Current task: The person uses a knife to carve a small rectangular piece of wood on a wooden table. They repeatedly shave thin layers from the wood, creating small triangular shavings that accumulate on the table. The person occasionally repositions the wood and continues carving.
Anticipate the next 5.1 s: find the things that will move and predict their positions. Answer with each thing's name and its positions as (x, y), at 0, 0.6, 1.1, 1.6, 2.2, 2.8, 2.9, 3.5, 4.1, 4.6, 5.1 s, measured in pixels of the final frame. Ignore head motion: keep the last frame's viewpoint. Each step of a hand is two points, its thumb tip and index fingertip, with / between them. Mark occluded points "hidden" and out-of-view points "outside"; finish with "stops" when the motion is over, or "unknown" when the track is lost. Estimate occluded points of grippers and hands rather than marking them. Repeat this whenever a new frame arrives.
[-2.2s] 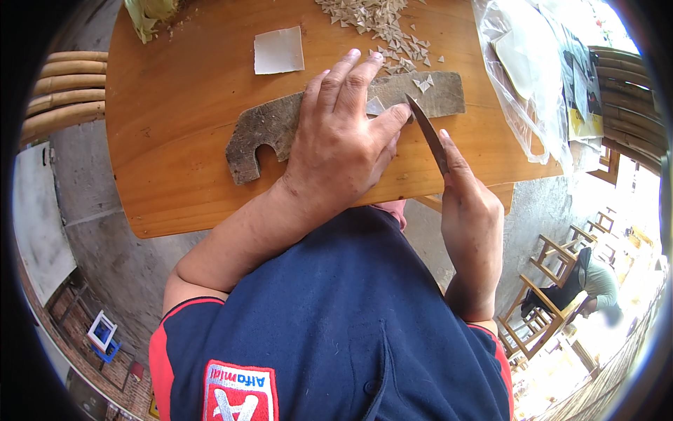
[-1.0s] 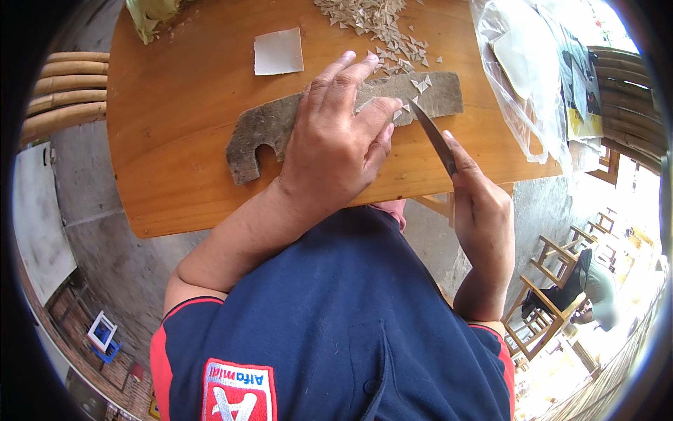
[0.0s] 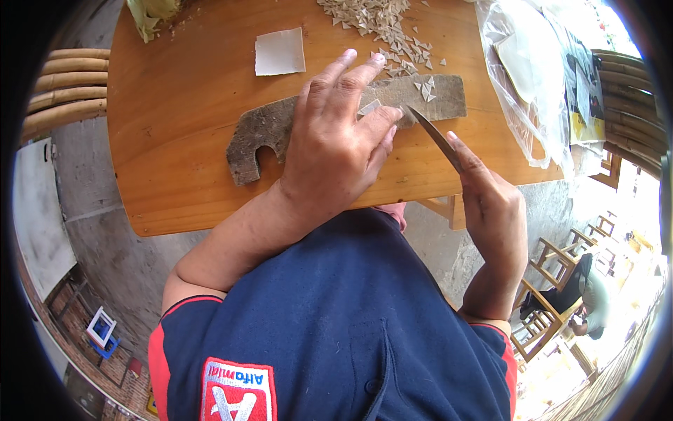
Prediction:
kitchen knife: (452, 157) (451, 159) (454, 148) (458, 151) (469, 131) (456, 155) (448, 158) (409, 162) (408, 159) (427, 177) (451, 162)
small pale sheet piece: (370, 108) (370, 108) (370, 108) (370, 108) (379, 110) (386, 112) (385, 112) (387, 113) (388, 113) (382, 116) (380, 112)
left hand: (379, 126)/(392, 112) (380, 131)/(393, 119) (381, 133)/(391, 123) (380, 132)/(389, 122) (373, 122)/(380, 110) (376, 115)/(370, 103) (375, 116)/(367, 105) (366, 127)/(375, 113) (368, 131)/(375, 116) (371, 131)/(382, 105) (383, 140)/(399, 115)
right hand: (466, 178)/(453, 138) (468, 181)/(449, 139) (473, 168)/(444, 128) (477, 172)/(449, 128) (482, 153)/(463, 114) (463, 172)/(456, 132) (454, 175)/(448, 134) (413, 190)/(413, 138) (390, 204)/(418, 134) (434, 203)/(434, 155) (461, 179)/(450, 139)

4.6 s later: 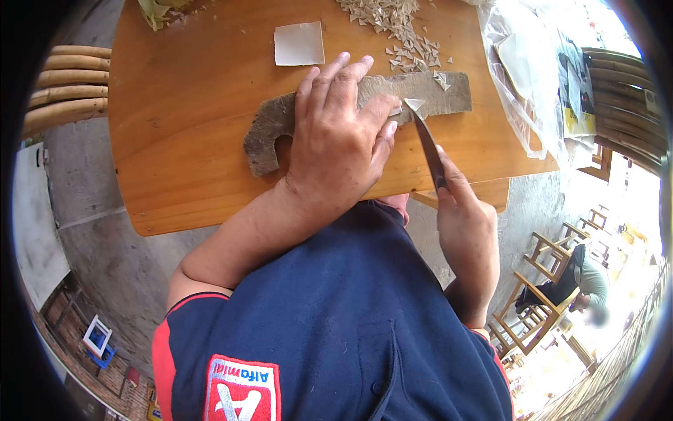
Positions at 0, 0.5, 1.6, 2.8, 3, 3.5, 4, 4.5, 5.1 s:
kitchen knife: (435, 168) (457, 154) (466, 161) (464, 148) (466, 143) (469, 152) (462, 160) (455, 150) (435, 153)
left hand: (384, 124)/(395, 100) (395, 133)/(411, 109) (388, 133)/(406, 102) (394, 133)/(414, 108) (393, 133)/(414, 109) (394, 131)/(413, 106) (389, 118)/(396, 98) (390, 123)/(398, 108) (390, 125)/(399, 111)
right hand: (442, 193)/(443, 147) (467, 170)/(456, 133) (477, 178)/(468, 138) (476, 165)/(460, 124) (482, 164)/(461, 121) (482, 166)/(469, 132) (474, 172)/(459, 136) (464, 169)/(455, 126) (446, 179)/(438, 128)

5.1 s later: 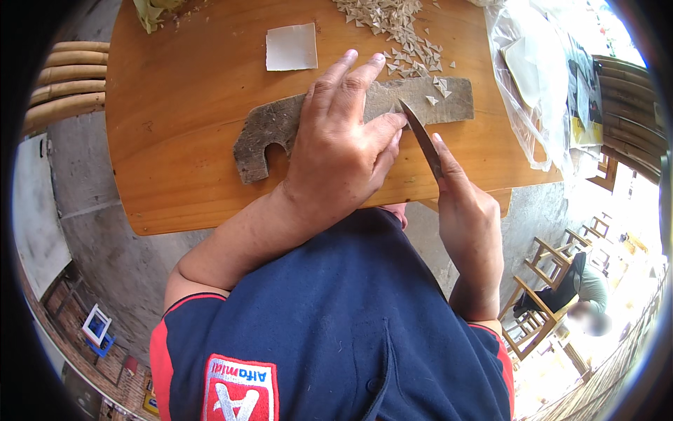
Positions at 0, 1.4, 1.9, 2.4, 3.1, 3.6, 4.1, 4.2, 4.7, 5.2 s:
kitchen knife: (433, 161) (446, 174) (450, 155) (454, 147) (451, 168) (436, 172) (458, 155) (445, 166) (470, 102) (479, 93)
left hand: (386, 132)/(396, 118) (390, 137)/(404, 103) (388, 136)/(406, 107) (386, 135)/(405, 111) (385, 130)/(390, 110) (381, 124)/(385, 108) (377, 125)/(388, 98) (375, 127)/(386, 94) (366, 130)/(368, 89) (371, 114)/(361, 92)
right hand: (443, 189)/(437, 136) (451, 191)/(449, 152) (460, 174)/(449, 133) (471, 172)/(451, 129) (463, 185)/(450, 148) (445, 191)/(436, 147) (465, 172)/(454, 134) (454, 179)/(441, 142) (479, 115)/(470, 80) (487, 106)/(478, 74)

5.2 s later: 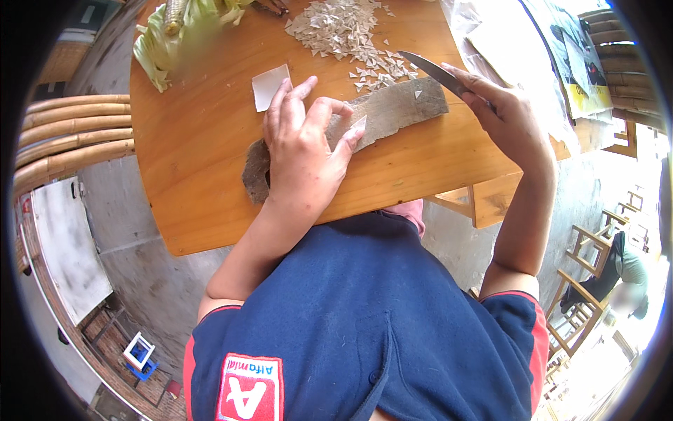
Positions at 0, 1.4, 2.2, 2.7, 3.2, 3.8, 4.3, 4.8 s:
kitchen knife: (456, 85) (412, 151) (427, 164) (417, 150) (419, 140) (415, 142) (433, 161) (438, 150)
left hand: (356, 130)/(342, 113) (365, 172)/(364, 127) (365, 165)/(355, 129) (362, 165)/(357, 126) (359, 165)/(357, 130) (356, 165)/(356, 131) (372, 155)/(366, 107) (372, 153)/(361, 111)
right hand: (467, 96)/(450, 67) (436, 169)/(401, 128) (445, 183)/(422, 137) (443, 173)/(404, 132) (455, 160)/(403, 125) (448, 163)/(402, 125) (454, 177)/(421, 135) (457, 170)/(428, 127)

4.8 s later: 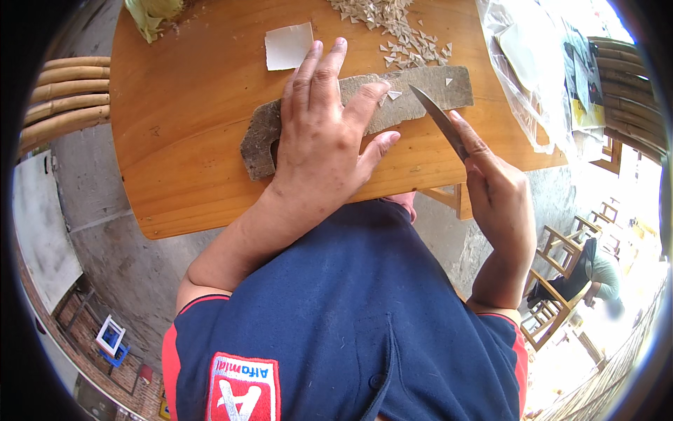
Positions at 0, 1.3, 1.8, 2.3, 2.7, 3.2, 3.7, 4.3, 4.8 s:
kitchen knife: (456, 141) (424, 146) (427, 158) (439, 105) (465, 114) (474, 111) (484, 104) (444, 47) (451, 38)
notched gray wooden board: (355, 108) (355, 108) (355, 108) (355, 108) (355, 108) (360, 112) (360, 123) (341, 130) (341, 130)
pile of small triangular pieces: (386, 17) (386, 17) (386, 17) (386, 17) (386, 17) (386, 17) (386, 17) outside outside
left hand: (388, 134)/(385, 88) (376, 134)/(389, 98) (376, 132)/(379, 90) (364, 122)/(360, 66) (371, 138)/(372, 77) (360, 145)/(357, 87) (345, 166)/(352, 109) (339, 165)/(341, 120) (362, 144)/(358, 97)
right hand: (471, 163)/(452, 116) (436, 181)/(423, 121) (434, 183)/(430, 127) (458, 119)/(434, 84) (481, 121)/(458, 90) (486, 118)/(467, 90) (491, 115)/(483, 101) (458, 56)/(455, 50) (461, 43)/(464, 47)

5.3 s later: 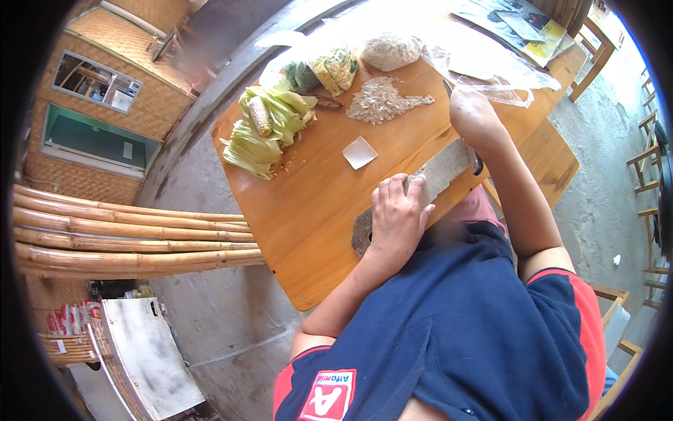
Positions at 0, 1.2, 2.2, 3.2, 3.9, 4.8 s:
kitchen knife: (459, 118) (421, 108) (437, 124) (445, 121) (443, 133) (436, 152)
white square sheet: (360, 153) (360, 153) (368, 153) (415, 155) stops
left hand: (428, 208)/(419, 176) (427, 210)/(415, 180) (357, 148)/(351, 147) (399, 155)/(394, 152) (426, 186)/(415, 165) (429, 192)/(421, 170)
right hand: (456, 109)/(456, 112) (406, 88)/(398, 71) (432, 123)/(426, 102) (441, 118)/(434, 100) (451, 135)/(434, 118) (459, 152)/(418, 144)

